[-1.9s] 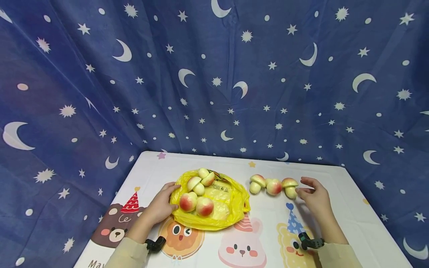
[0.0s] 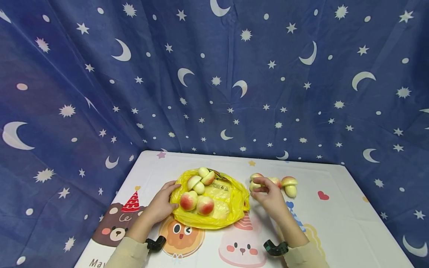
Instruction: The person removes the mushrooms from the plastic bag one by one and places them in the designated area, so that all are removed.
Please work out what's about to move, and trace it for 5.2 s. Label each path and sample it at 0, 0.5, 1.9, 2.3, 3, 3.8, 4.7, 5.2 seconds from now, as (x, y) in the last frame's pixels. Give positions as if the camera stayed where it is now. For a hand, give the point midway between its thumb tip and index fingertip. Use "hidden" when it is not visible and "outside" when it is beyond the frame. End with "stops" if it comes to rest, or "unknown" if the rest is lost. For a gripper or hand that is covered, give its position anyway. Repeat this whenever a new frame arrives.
red and yellow toy peach: (205, 205) (205, 205) (205, 205) (205, 205) (204, 205) (213, 200) (231, 194) (243, 195)
right hand: (252, 186) (240, 188) (210, 196) (206, 199) (202, 203) (212, 197) (231, 193) (243, 193)

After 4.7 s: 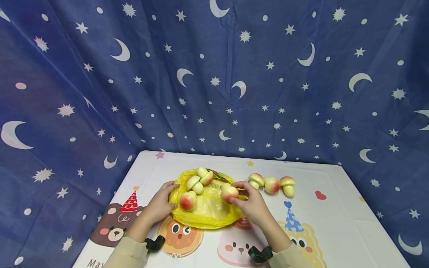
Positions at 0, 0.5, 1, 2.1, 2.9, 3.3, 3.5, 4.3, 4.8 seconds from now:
red and yellow toy peach: (229, 194) (242, 194) (253, 196) (259, 204) stops
right hand: (230, 193) (242, 192) (253, 194) (260, 200) (262, 198) (263, 197) (265, 197) (268, 192) (264, 190)

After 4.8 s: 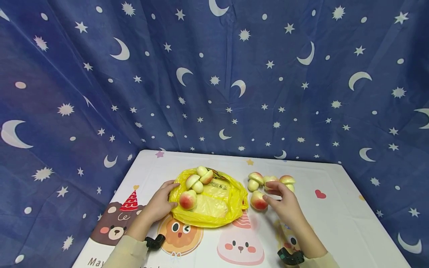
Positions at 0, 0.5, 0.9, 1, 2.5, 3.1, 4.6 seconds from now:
right hand: (264, 189) (254, 190) (243, 188) (241, 188) (202, 194) (195, 196) (189, 198)

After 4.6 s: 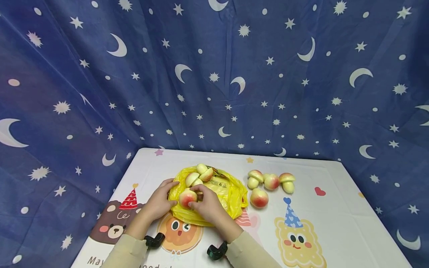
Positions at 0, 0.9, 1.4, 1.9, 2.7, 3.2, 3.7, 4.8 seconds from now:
red and yellow toy peach: (188, 198) (188, 198) (192, 197) (199, 194) (216, 189) (230, 188) (245, 188) (269, 189)
right hand: (188, 197) (187, 197) (191, 195) (198, 192) (216, 187) (231, 187) (245, 186) (270, 186)

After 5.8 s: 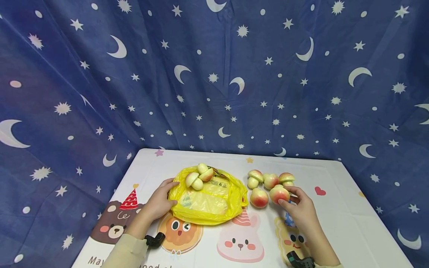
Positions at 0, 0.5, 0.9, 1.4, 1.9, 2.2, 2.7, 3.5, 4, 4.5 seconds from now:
right hand: (279, 193) (280, 195) (279, 196) (278, 195) (278, 195) (279, 195) (285, 193) (282, 185) (265, 184) (251, 181)

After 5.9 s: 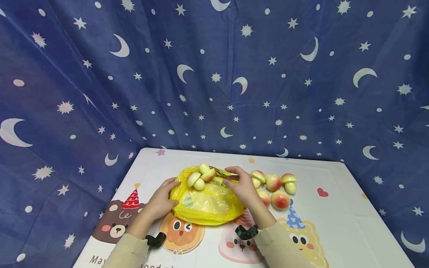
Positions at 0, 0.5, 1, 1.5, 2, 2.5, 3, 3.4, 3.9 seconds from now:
right hand: (223, 175) (217, 173) (214, 172) (211, 171) (208, 171) (206, 172) (206, 172) (207, 172) (211, 172)

